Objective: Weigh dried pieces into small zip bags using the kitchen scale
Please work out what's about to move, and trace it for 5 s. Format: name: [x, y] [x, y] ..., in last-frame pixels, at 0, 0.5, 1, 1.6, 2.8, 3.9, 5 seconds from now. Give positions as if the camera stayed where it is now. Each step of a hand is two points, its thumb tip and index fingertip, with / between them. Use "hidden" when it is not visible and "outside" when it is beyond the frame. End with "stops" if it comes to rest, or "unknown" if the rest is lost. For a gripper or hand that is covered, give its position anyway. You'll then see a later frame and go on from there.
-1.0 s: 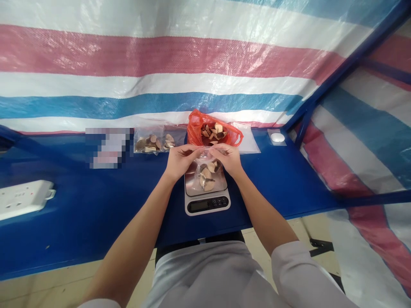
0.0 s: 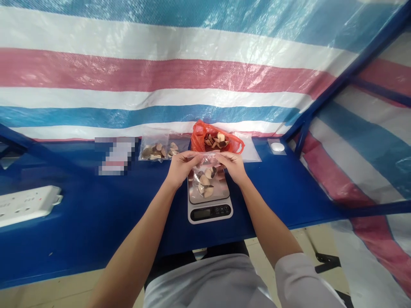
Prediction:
clear zip bag filled with dried slices: [205, 176] [189, 169] [168, 147] [177, 147] [174, 148] [180, 148] [180, 148]
left hand: [204, 157]/[203, 157] [183, 147]/[184, 152] [148, 134]/[150, 134] [162, 156]/[166, 150] [166, 157]/[170, 148] [185, 174]/[186, 162] [186, 174]/[186, 162]
right hand: [215, 156]/[213, 157] [195, 154]/[195, 154] [170, 132]/[170, 134] [181, 138]/[182, 127] [178, 160]/[173, 151] [238, 163]/[236, 155] [239, 162]/[237, 155]

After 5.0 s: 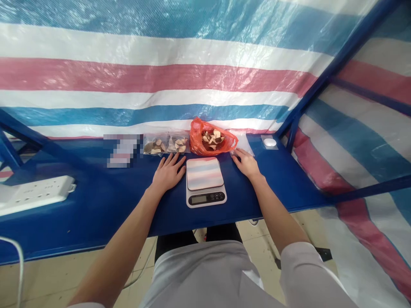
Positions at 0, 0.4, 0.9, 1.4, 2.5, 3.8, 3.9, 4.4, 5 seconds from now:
small clear zip bag: hidden hidden [241, 144] [239, 148] [239, 144] [226, 145] [218, 143] [200, 144] [184, 154]
left hand: [184, 167]/[185, 156] [184, 167]/[184, 156] [184, 167]/[184, 157] [184, 167]/[184, 157] [183, 167]/[184, 158] [194, 151]/[196, 150] [199, 149]/[201, 149] [194, 145]/[187, 143] [182, 145]/[182, 137]
right hand: [233, 156]/[232, 150] [232, 155]/[230, 153] [235, 153]/[233, 152] [241, 145]/[238, 145] [237, 152]/[230, 153] [229, 136]/[227, 135] [224, 135]/[223, 134] [217, 140]/[217, 138] [193, 137]/[192, 137]

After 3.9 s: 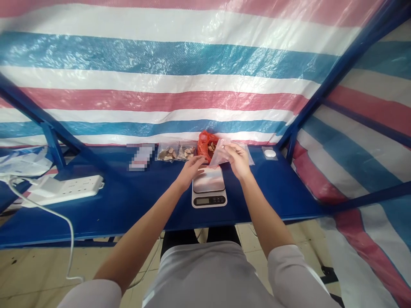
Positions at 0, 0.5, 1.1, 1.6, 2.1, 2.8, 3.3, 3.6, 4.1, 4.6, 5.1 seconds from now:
small clear zip bag: [220, 153] [206, 153] [193, 161] [196, 158] [197, 161] [202, 163] [203, 165] [202, 165] stops
left hand: [205, 157]/[207, 157] [201, 154]/[195, 152] [192, 153]/[192, 147] [193, 149]/[191, 146] [205, 147]/[201, 157] [204, 156]/[202, 161] [204, 159]/[202, 162] [204, 158]/[200, 162] [196, 159]/[195, 161] [210, 174]/[201, 145] [206, 165]/[201, 148]
right hand: [226, 147]/[225, 145] [220, 150]/[220, 148] [201, 147]/[200, 147] [201, 151]/[201, 150] [205, 157]/[201, 158] [204, 158]/[203, 158] [205, 160]/[204, 161] [205, 160]/[204, 162] [210, 157]/[210, 159] [206, 160]/[205, 161] [207, 158]/[206, 158]

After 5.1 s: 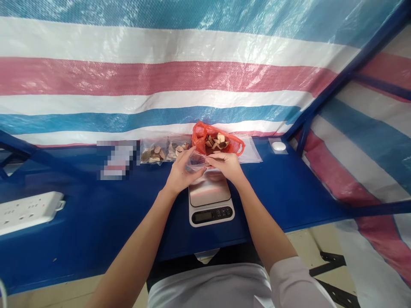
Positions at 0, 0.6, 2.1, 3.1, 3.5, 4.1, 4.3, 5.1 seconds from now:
small clear zip bag: [198, 166] [195, 166] [195, 156] stops
pinch of dark brown dried slices: hidden hidden hidden hidden [213, 150] [201, 150] [198, 153] hidden
left hand: [205, 168]/[197, 147] [204, 171]/[195, 144] [204, 158]/[195, 140] [203, 158]/[196, 143] [204, 159]/[196, 144] [207, 164]/[199, 145] [207, 164]/[199, 145] [204, 161]/[195, 144]
right hand: [206, 159]/[204, 158] [194, 164]/[194, 168] [216, 140]/[213, 143] [215, 152]/[212, 153] [214, 151]/[211, 150] [205, 151]/[199, 149] [202, 155]/[198, 155] [219, 142]/[214, 142]

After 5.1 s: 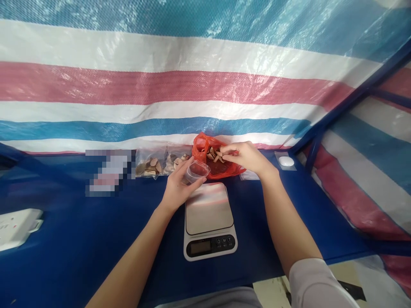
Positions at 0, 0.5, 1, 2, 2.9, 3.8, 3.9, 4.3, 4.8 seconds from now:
pinch of pale dried slices: hidden hidden hidden hidden [214, 159] [206, 158] [202, 162] [196, 171] [196, 171]
right hand: [223, 157]/[217, 156] [224, 160]/[218, 155] [221, 159]/[217, 157] [216, 158]/[215, 157] [219, 156]/[218, 157] [211, 159]/[208, 156] [207, 162]/[204, 160] [204, 168]/[200, 172] [204, 167]/[205, 177]

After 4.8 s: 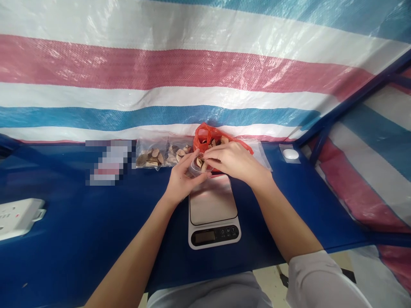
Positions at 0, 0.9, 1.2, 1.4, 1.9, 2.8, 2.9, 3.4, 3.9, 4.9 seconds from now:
left hand: [211, 174]/[203, 149] [205, 170]/[195, 148] [204, 168]/[193, 147] [205, 169]/[194, 147] [205, 170]/[196, 149] [208, 172]/[201, 151] [209, 173]/[202, 152] [211, 177]/[205, 152] [209, 174]/[201, 151] [209, 174]/[202, 152]
right hand: [209, 158]/[209, 169] [229, 146]/[222, 143] [229, 151]/[223, 150] [227, 154]/[220, 151] [223, 154]/[219, 152] [216, 153]/[212, 152] [215, 155]/[211, 153] [203, 167]/[201, 171] [214, 158]/[208, 156] [221, 151]/[219, 152]

